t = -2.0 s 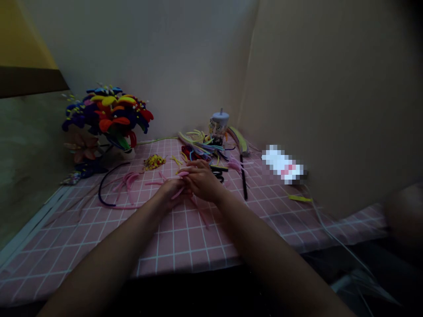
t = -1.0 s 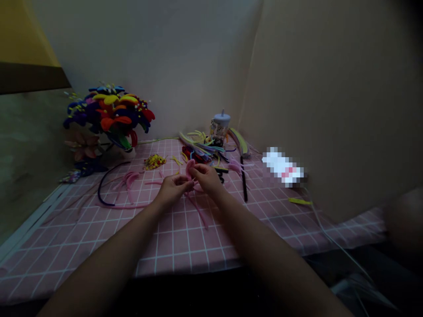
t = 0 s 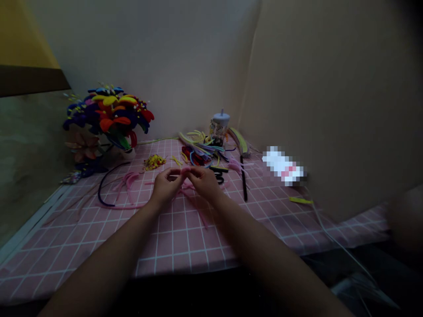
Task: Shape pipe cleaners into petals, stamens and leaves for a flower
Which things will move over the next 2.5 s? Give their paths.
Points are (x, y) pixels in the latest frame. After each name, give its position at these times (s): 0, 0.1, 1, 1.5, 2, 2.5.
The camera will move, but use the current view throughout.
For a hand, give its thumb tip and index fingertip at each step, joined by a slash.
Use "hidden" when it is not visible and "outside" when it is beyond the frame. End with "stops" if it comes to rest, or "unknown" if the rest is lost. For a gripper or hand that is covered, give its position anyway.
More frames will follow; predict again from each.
right hand: (185, 173)/(182, 173) (185, 173)/(182, 171) (185, 173)/(186, 172) (187, 170)/(189, 173) (180, 176)/(179, 181) (178, 183)/(179, 190)

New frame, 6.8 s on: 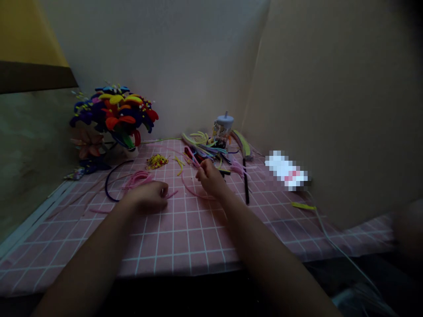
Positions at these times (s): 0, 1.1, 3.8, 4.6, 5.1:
pink pipe cleaner: (135, 204) (172, 187) (201, 164) (208, 155) (186, 161)
pink pipe cleaner: (198, 167) (187, 176) hidden hidden hidden
left hand: (163, 203)/(162, 200) (173, 174)/(171, 173) unknown
right hand: (200, 169)/(199, 169) (182, 179)/(185, 184) (205, 164)/(204, 165) (205, 160)/(202, 164) (187, 175)/(185, 182)

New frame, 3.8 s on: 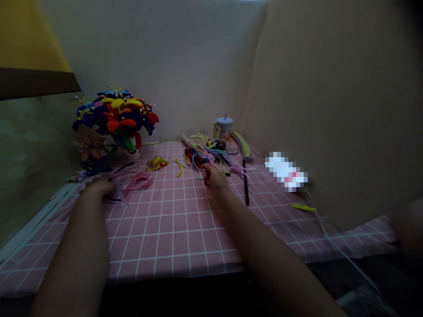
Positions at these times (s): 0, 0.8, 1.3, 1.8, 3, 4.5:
pink pipe cleaner: (201, 166) (208, 156) (186, 162) (185, 164) (190, 161) (194, 171)
right hand: (204, 165)/(204, 166) (205, 161)/(202, 165) (187, 176)/(185, 184) (189, 175)/(190, 168) (198, 166)/(194, 162) (202, 160)/(201, 165)

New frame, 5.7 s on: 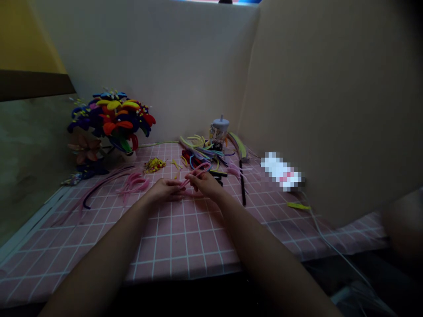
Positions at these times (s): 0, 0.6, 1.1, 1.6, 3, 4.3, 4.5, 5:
left hand: (184, 188)/(184, 185) (183, 189)/(185, 186) (187, 191)/(188, 188) (183, 182)/(185, 178) (183, 180)/(181, 177) (186, 179)/(186, 178) (185, 178)/(185, 177) (179, 176)/(182, 174)

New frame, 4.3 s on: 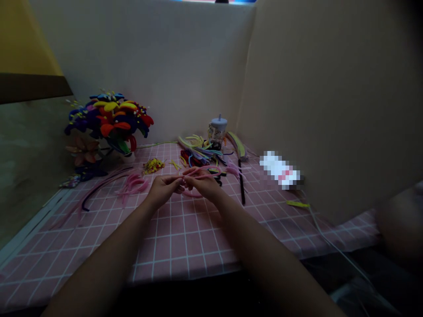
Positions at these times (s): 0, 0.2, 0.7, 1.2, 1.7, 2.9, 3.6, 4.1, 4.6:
left hand: (185, 179)/(185, 178) (183, 178)/(184, 177) (178, 176)/(181, 174) (180, 181)/(183, 179) (181, 183)/(184, 182) (185, 188)/(183, 189) stops
right hand: (185, 177)/(184, 175) (186, 174)/(187, 176) (188, 172)/(188, 173) (187, 175)/(187, 177) (188, 177)/(187, 179) (187, 178)/(189, 180) (210, 163)/(210, 163) (209, 161)/(207, 160) (211, 160)/(213, 161)

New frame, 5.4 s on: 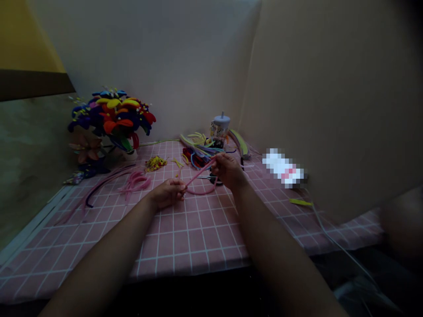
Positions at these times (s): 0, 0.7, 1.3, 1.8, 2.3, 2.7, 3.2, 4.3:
pink pipe cleaner: (202, 171) (194, 213) (191, 219) stops
pink pipe cleaner: (197, 193) (194, 192) (187, 157) (195, 155) (194, 158) (198, 159) (196, 160) (199, 149)
left hand: (186, 189)/(184, 188) (178, 203)/(179, 204) (173, 171)/(167, 153) (181, 173)/(182, 176) (189, 180)/(188, 182) (187, 177)/(184, 180) (189, 178)/(185, 180) (182, 182)/(182, 183)
right hand: (217, 156)/(214, 159) (195, 188)/(197, 188) (195, 170)/(196, 174) (200, 164)/(201, 169) (195, 166)/(196, 172) (189, 178)/(186, 177) (186, 179)/(182, 179) (191, 171)/(186, 172)

